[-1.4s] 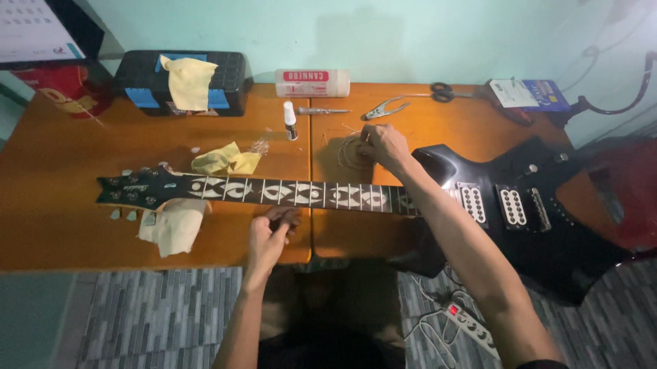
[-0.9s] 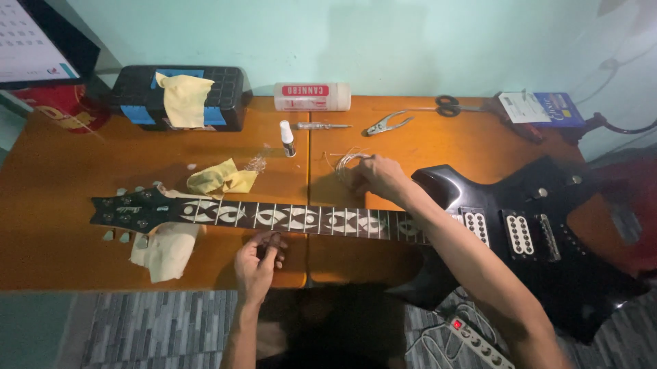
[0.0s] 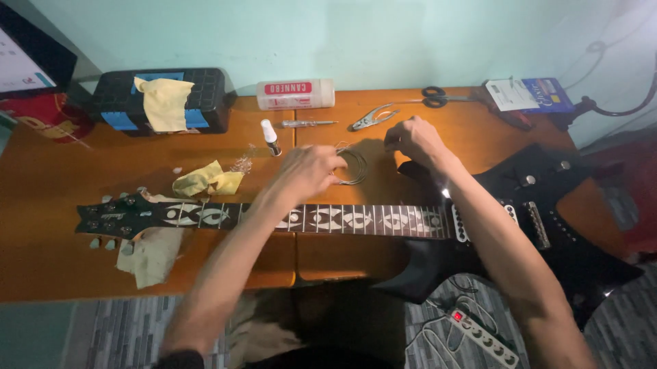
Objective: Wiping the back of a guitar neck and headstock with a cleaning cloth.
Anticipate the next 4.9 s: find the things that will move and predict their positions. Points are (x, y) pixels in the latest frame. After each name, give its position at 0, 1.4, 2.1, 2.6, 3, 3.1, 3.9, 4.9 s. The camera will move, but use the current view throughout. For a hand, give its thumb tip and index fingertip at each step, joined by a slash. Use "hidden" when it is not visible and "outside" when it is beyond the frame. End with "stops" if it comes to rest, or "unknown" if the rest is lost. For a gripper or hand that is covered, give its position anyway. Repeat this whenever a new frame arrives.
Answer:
thick coiled guitar string: (347, 166) (340, 165) (331, 165) (331, 165) (332, 164) (333, 163) (327, 164) (340, 172)
thin coiled guitar string: (388, 144) (390, 151) (400, 123) (397, 121) (395, 121) (395, 121) (394, 122) (400, 140)
left hand: (337, 180)/(338, 170) (339, 169)/(347, 158) (329, 147)/(331, 139) (366, 138)/(371, 131) (323, 188)/(323, 177) (323, 184)/(321, 176) (314, 184)/(313, 177) (269, 233)/(277, 227)
right hand: (388, 148)/(386, 144) (416, 135)/(405, 131) (412, 140)/(394, 127) (396, 131)/(392, 131) (400, 138)/(394, 125) (402, 141)/(392, 124) (410, 132)/(400, 125) (547, 157)/(537, 171)

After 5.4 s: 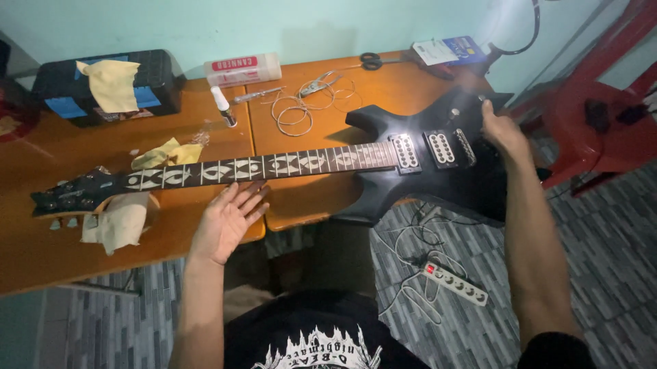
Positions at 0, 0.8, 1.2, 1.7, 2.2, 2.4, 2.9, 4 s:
black electric guitar: (364, 156) (360, 159) (349, 147) (318, 115) (327, 124) (311, 119) (277, 150) (284, 168)
left hand: (236, 183)/(242, 181) (257, 178)/(263, 171) (213, 175)/(226, 157) (81, 92)/(97, 92) (208, 150)/(179, 131) (184, 153)/(155, 128) (147, 167)/(133, 153) (217, 177)/(237, 159)
right hand: (482, 101)/(487, 131) (467, 102)/(482, 117) (497, 77)/(502, 100) (494, 90)/(478, 96) (381, 114)/(375, 115) (379, 124)/(374, 124) (518, 152)/(497, 147) (434, 127)/(440, 151)

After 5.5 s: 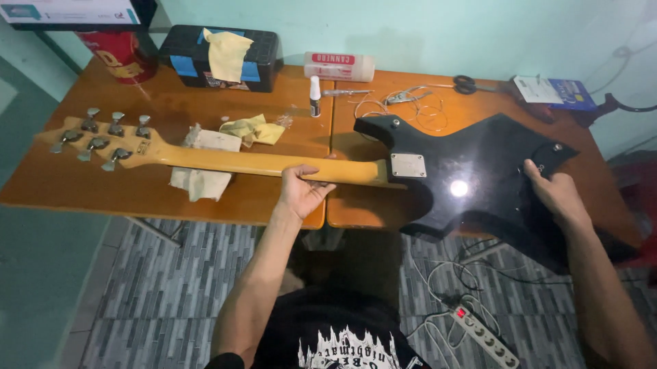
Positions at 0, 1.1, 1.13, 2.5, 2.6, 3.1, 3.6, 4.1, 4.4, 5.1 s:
small spray bottle with white top: (315, 96) (287, 94) (284, 99) (278, 155) (273, 155) (288, 158) (283, 161) (355, 183) (360, 184) (313, 175)
left hand: (315, 171)/(331, 159) (326, 183)/(342, 185) (326, 187)/(340, 188) (288, 144)/(298, 140) (283, 149)/(293, 143) (288, 156)/(302, 155) (291, 157)/(311, 153) (152, 185)/(167, 178) (119, 177)/(140, 177) (131, 178)/(149, 179)
right hand: (528, 163)/(531, 189) (309, 87)/(326, 75) (310, 85)/(321, 78) (326, 122)/(326, 112) (316, 127)/(317, 115) (327, 142)/(325, 116) (313, 161)/(323, 123) (366, 184)/(372, 158) (368, 187)/(377, 162) (323, 180)/(324, 155)

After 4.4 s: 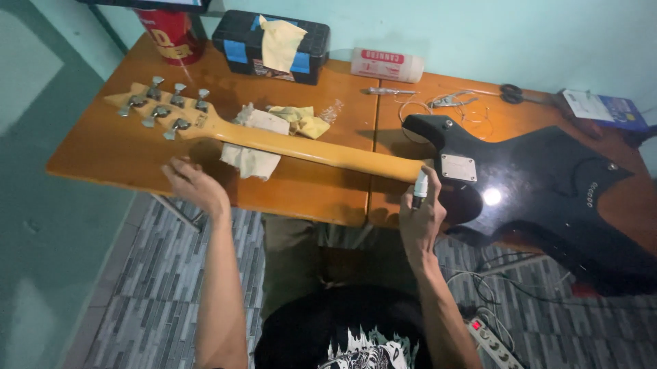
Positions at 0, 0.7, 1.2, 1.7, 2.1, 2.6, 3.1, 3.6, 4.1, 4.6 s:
small spray bottle with white top: (420, 189) (373, 174) (312, 151) (243, 122) (185, 97) (252, 179) (303, 168) (359, 86) (346, 76) (343, 77)
left hand: (170, 161)/(188, 162) (181, 162)/(195, 164) (180, 163)/(195, 165) (183, 163)/(203, 170) (183, 163)/(201, 167) (230, 151)/(215, 137) (286, 149)/(268, 126) (230, 155)/(218, 140) (229, 157)/(223, 151) (221, 158)/(218, 154)
right hand: (412, 192)/(426, 167) (367, 181)/(372, 156) (309, 157)/(305, 135) (237, 132)/(230, 104) (189, 107)/(169, 80) (256, 196)/(245, 144) (296, 175)/(288, 136) (359, 87)/(363, 57) (338, 80)/(346, 60) (304, 129)/(306, 108)

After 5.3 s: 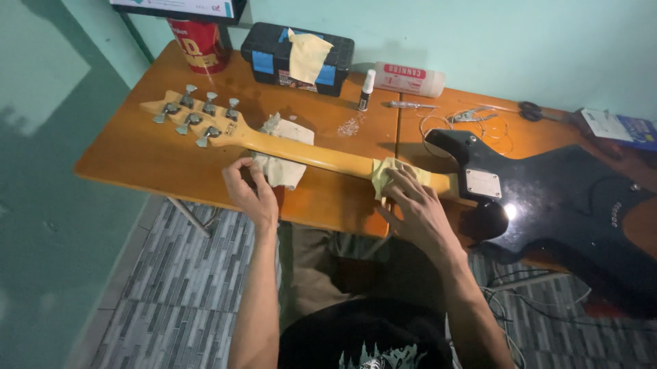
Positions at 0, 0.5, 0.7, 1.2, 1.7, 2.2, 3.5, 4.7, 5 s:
crumpled yellow cleaning cloth: (393, 176) (391, 180) (423, 182) (364, 166) (339, 166) (434, 181) (369, 174) (285, 142) (414, 187)
right hand: (380, 209)/(385, 198) (377, 173)/(386, 162) (407, 186)/(424, 167) (358, 190)/(368, 156) (283, 169)/(301, 137) (409, 193)/(428, 168) (350, 166)/(354, 164) (259, 165)/(253, 137) (416, 182)/(424, 162)

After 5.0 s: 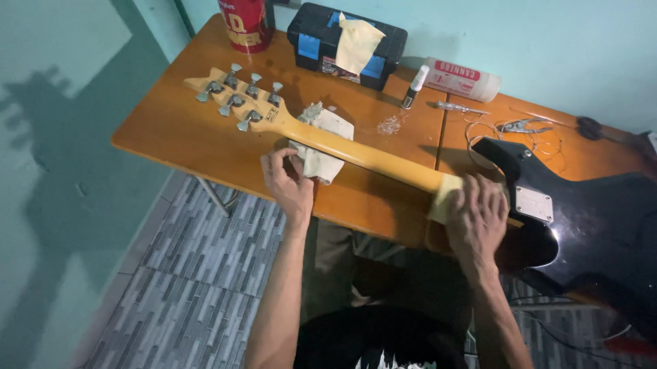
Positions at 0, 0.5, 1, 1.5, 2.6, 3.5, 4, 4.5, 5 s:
crumpled yellow cleaning cloth: (457, 199) (345, 142) (419, 183) (470, 190) (381, 166) (481, 195) (435, 184) (367, 162) (376, 163)
right hand: (457, 193)/(468, 173) (297, 151)/(303, 119) (382, 180)/(410, 159) (436, 192)/(469, 174) (363, 181)/(378, 151) (434, 196)/(474, 179) (416, 203)/(441, 172) (314, 182)/(335, 141) (308, 173)/(342, 139)

